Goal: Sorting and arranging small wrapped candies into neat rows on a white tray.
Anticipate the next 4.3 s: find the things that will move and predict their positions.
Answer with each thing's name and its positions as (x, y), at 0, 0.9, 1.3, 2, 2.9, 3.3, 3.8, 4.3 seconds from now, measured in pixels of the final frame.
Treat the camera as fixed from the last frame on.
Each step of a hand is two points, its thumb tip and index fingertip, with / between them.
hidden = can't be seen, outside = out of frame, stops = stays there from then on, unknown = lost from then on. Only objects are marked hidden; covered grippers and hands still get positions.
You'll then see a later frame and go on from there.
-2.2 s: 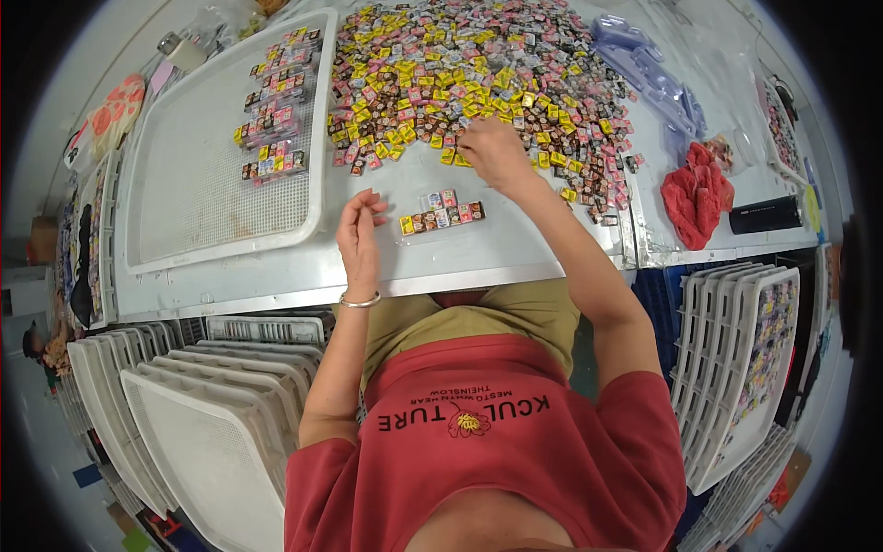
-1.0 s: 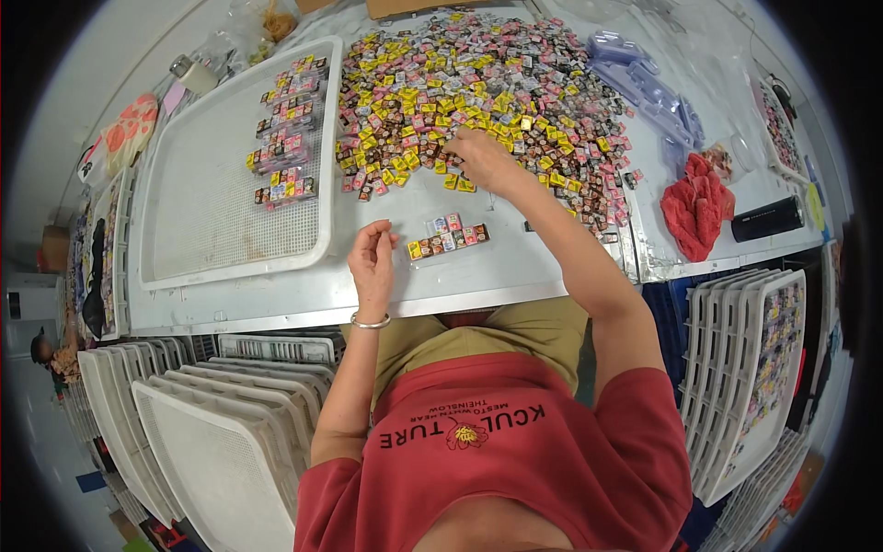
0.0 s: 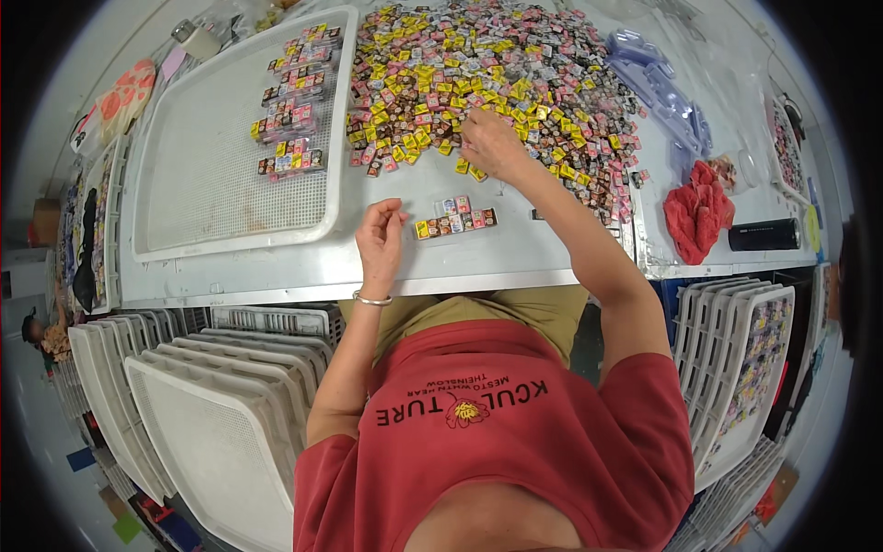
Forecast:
clear blister pack of candies: (455, 221) (446, 226) (445, 223) (460, 221) (452, 220) (452, 225) (432, 202) (411, 197)
pink wrapped candy: (464, 204) (464, 204) (464, 204) (464, 204) (464, 204) (464, 210) (446, 184) (423, 176)
pink wrapped candy: (465, 121) (428, 207) (430, 205) (433, 206) (437, 207) (438, 211) (416, 181) (394, 177)
left hand: (397, 215)/(399, 203) (442, 250)/(419, 201) (440, 249)/(417, 197) (445, 237)/(449, 204) (435, 240)/(418, 190) (432, 246)/(414, 218) (395, 199)/(405, 189) (374, 199)/(391, 188)
right hand: (463, 148)/(470, 136) (432, 203)/(436, 195) (436, 202)/(442, 201) (489, 228)/(467, 205) (486, 241)/(486, 195) (485, 227)/(487, 215) (475, 192)/(460, 189) (452, 189)/(440, 181)

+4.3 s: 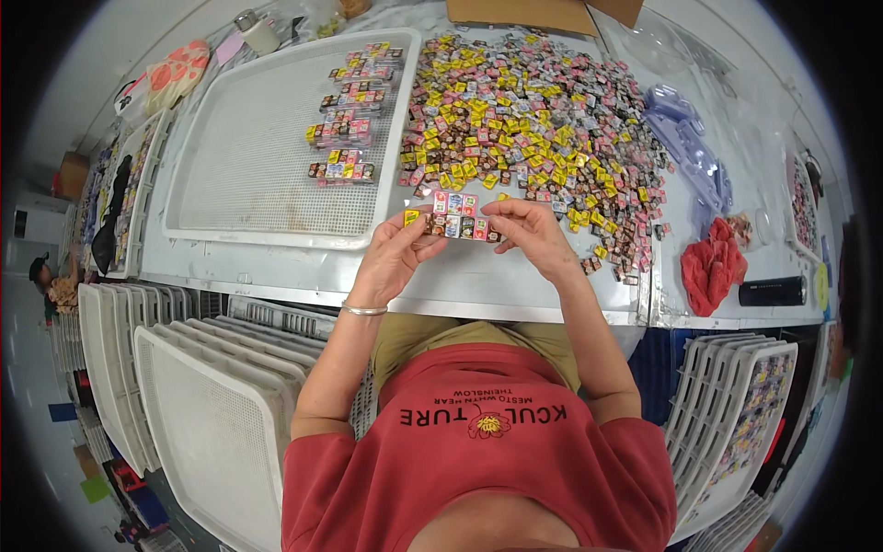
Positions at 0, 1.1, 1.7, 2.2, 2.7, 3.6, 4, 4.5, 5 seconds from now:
clear blister pack of candies: (454, 222) (494, 244) stops
yellow wrapped candy: hidden hidden hidden hidden (512, 200) (506, 214) (497, 238) stops
pink wrapped candy: (469, 204) (499, 232) (502, 230) (545, 231) hidden hidden hidden hidden hidden
right hand: (492, 220)/(481, 211) (499, 235)/(502, 226) (500, 239)/(503, 233) (548, 227)/(554, 221) (512, 215)/(503, 209) (505, 214)/(502, 203) (502, 238)/(502, 232) (536, 237)/(535, 224) (524, 241)/(524, 232)

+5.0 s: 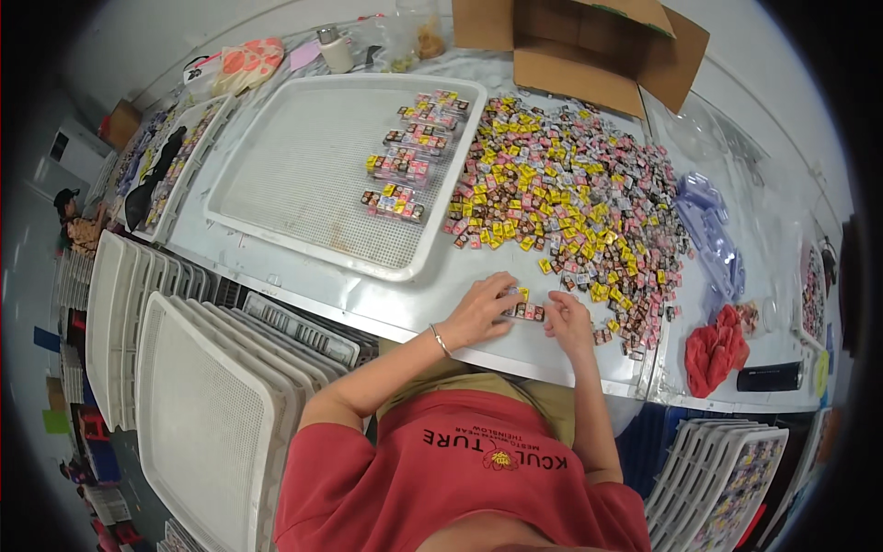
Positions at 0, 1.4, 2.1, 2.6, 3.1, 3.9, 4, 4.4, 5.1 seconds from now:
clear blister pack of candies: (519, 306) (392, 201) (386, 195) (391, 200) (385, 201) (383, 213) stops
stack of filled candy blister packs: (393, 206) (393, 206) (385, 205) (390, 210) (386, 211) (382, 221) stops
empty clear plastic blister shell: hidden hidden hidden hidden hidden (717, 262) (719, 261) (710, 259) (516, 213)
yellow wrapped candy: (523, 294) (404, 187) (400, 190) (401, 191) (392, 193) (390, 206) stops
left hand: (507, 326)/(522, 296) (367, 219)/(360, 207) (370, 219)/(382, 216) (378, 197)/(390, 200) (372, 200)/(383, 207) (412, 259)/(414, 226) (424, 257)/(428, 225) (430, 261)/(431, 232) (354, 232)/(352, 228)
right hand: (546, 307)/(547, 299) (436, 189)/(435, 185) (407, 226)/(410, 205) (432, 223)/(434, 204) (465, 289)/(464, 280) (704, 275)/(715, 266) (712, 281)/(724, 267) (707, 277)/(706, 277) (543, 219)/(541, 210)

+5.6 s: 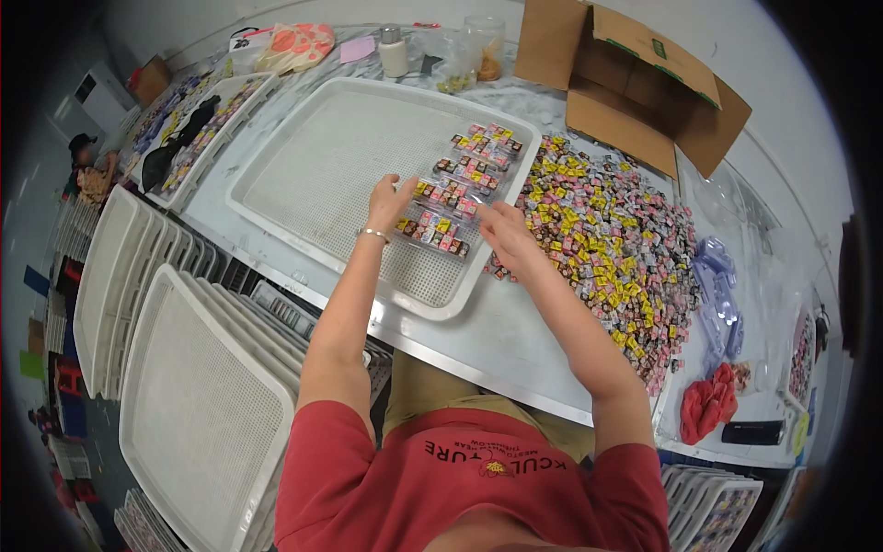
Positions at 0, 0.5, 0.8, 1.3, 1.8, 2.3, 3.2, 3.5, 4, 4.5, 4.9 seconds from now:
stack of filled candy blister packs: (446, 199) (451, 198) (436, 195) (452, 193) (467, 202) stops
empty clear plastic blister shell: (447, 196) (452, 194) (438, 192) (452, 190) (466, 199) hidden hidden hidden hidden hidden hidden
left hand: (418, 180)/(398, 179) (438, 185)/(418, 196) (416, 181)/(401, 194) (432, 177)/(416, 191) (458, 187)/(428, 190) (403, 261)/(395, 232) (417, 236)/(397, 226) (410, 225)/(404, 223) (419, 206)/(419, 195) (410, 208)/(390, 202) (426, 213)/(394, 195)
right hand: (482, 203)/(487, 203) (471, 208)/(471, 209) (451, 201)/(450, 209) (467, 204)/(477, 209) (447, 278)/(447, 255) (427, 312)/(431, 300) (453, 255)/(448, 231) (448, 248)/(455, 222) (458, 255)/(466, 220) (453, 258)/(462, 223) (439, 243)/(454, 213)

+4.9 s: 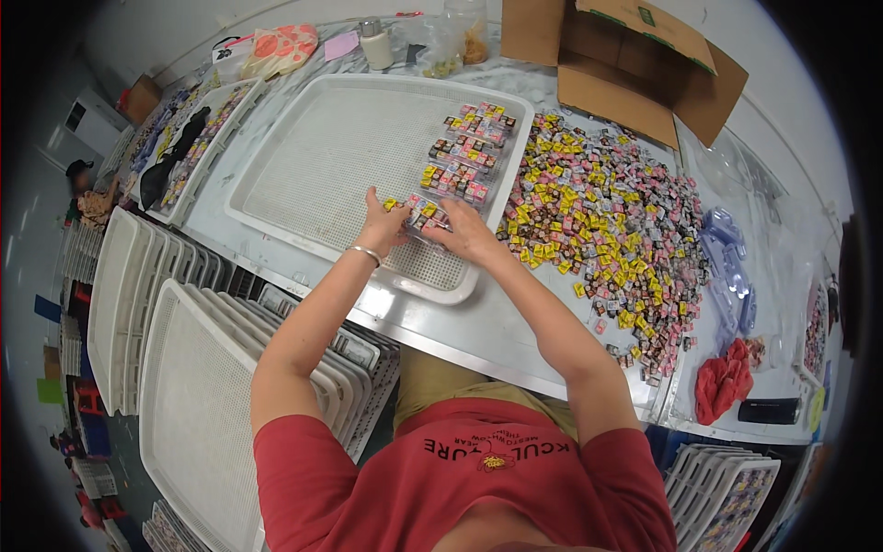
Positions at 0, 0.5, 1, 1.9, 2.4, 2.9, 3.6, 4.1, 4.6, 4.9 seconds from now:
clear blister pack of candies: (421, 214) (415, 210) (406, 207) (381, 114) (422, 103) (417, 105) (434, 101) stops
stack of filled candy blister packs: (419, 224) (414, 219) (405, 214) (381, 122) (424, 110) stops
stack of filled candy blister packs: (454, 185) (454, 185) (454, 185) (454, 185) (454, 185) (454, 185) (454, 185) (457, 186) (446, 192) (407, 186)
left hand: (411, 206)/(377, 192) (409, 195)/(406, 195) (406, 198)/(406, 204) (376, 107)/(382, 102) (424, 99)/(412, 106) (415, 93)/(407, 97) (422, 90)/(418, 97) (443, 172)/(428, 189) (436, 176)/(426, 192) (399, 168)/(388, 179)
right hand: (426, 236)/(438, 203) (423, 230)/(436, 209) (417, 232)/(425, 213) (460, 215)/(462, 187) (457, 247)/(457, 216) (453, 249)/(453, 218) (473, 228)/(471, 206) (470, 217)/(469, 164) (466, 216)/(455, 170) (424, 204)/(416, 166)

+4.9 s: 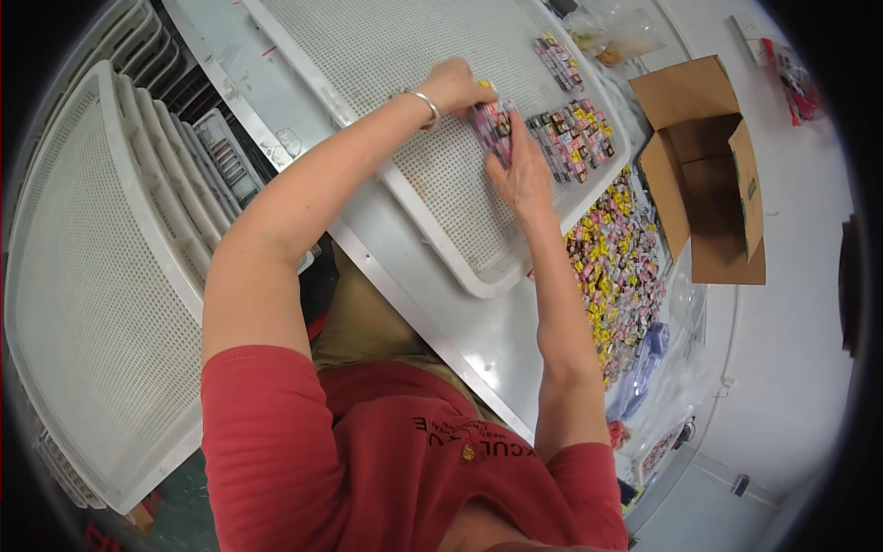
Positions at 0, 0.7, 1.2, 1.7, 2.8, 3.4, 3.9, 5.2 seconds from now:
stack of filled candy blister packs: (494, 124) (493, 19) (505, 8) hidden (523, 11) stops
stack of filled candy blister packs: (556, 146) (556, 146) (556, 146) (556, 146) (556, 146) (556, 146) (561, 146) outside
left hand: (496, 98)/(466, 93) (499, 14)/outside (517, 5)/outside (487, 62)/(469, 17) (494, 68)/(478, 22) (497, 71)/(483, 24) (561, 114)/(532, 106) outside
right hand: (494, 155)/(517, 114) (514, 126)/(535, 85) (477, 271)/(482, 247) (607, 161)/(607, 150) (574, 92)/(583, 77) (589, 91)/(604, 80) (569, 193)/(586, 179) (450, 6)/outside

